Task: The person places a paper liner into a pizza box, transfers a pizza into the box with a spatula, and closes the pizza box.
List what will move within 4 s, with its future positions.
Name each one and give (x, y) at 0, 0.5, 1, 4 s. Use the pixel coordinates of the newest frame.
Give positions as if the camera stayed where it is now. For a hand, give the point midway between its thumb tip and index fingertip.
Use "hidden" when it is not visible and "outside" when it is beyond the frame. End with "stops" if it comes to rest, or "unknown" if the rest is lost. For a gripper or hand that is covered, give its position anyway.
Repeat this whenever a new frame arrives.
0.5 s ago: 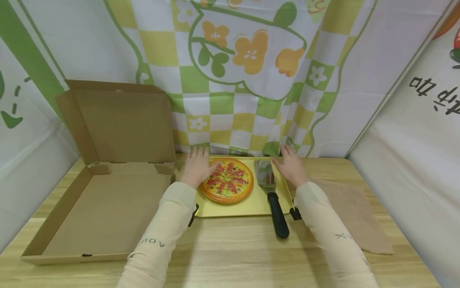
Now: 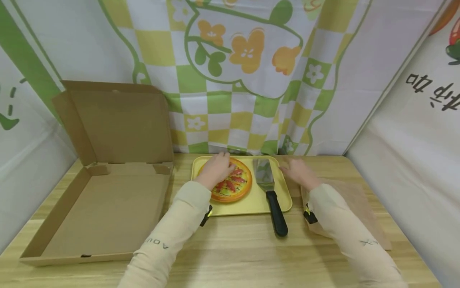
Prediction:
left hand: (227, 160) (256, 173) (273, 183) unknown
right hand: (275, 163) (290, 173) (302, 186) unknown

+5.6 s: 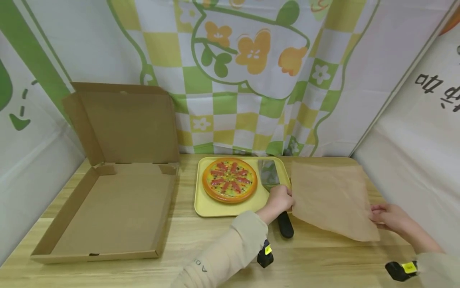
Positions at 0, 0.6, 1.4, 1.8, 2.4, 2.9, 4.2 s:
brown paper liner: (332, 198) (319, 195) (296, 188) (283, 188) (260, 191) (241, 193) (182, 188)
left hand: (283, 203) (272, 197) (250, 188) (237, 187) (213, 194) (193, 199) (130, 199)
right hand: (361, 210) (346, 205) (326, 201) (314, 199) (293, 201) (274, 201) (224, 197)

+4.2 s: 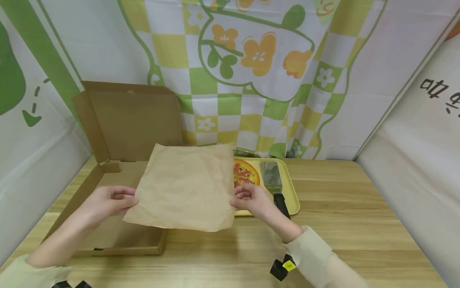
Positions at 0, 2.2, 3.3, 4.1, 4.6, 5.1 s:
brown paper liner: (185, 186) (118, 201) (124, 204) stops
right hand: (226, 197) (155, 202) (154, 210) (149, 210) (152, 210) (178, 211)

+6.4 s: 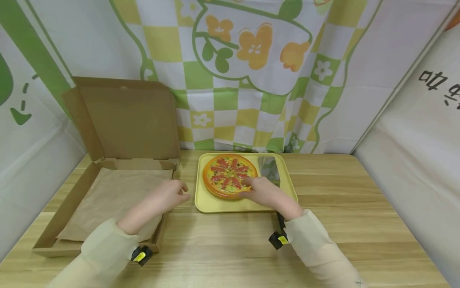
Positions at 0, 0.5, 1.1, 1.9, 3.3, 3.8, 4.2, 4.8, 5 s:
metal spatula with black handle: (272, 178) (272, 178) (272, 178) (272, 193) (284, 190) (286, 192) (281, 193) (264, 190) (260, 188)
right hand: (232, 187) (253, 187) (272, 197) (269, 207) (296, 200) (304, 200) (298, 200) (282, 197) (277, 195)

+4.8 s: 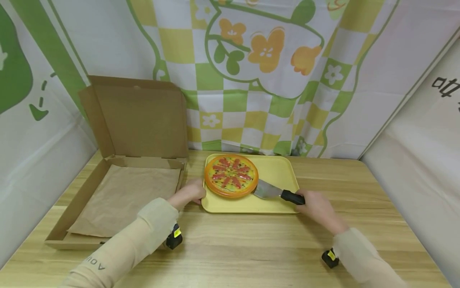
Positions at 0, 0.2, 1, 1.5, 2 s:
metal spatula with black handle: (275, 192) (271, 189) (257, 186) (258, 186) (260, 183)
right hand: (288, 200) (283, 198) (267, 194) (268, 194) (271, 191)

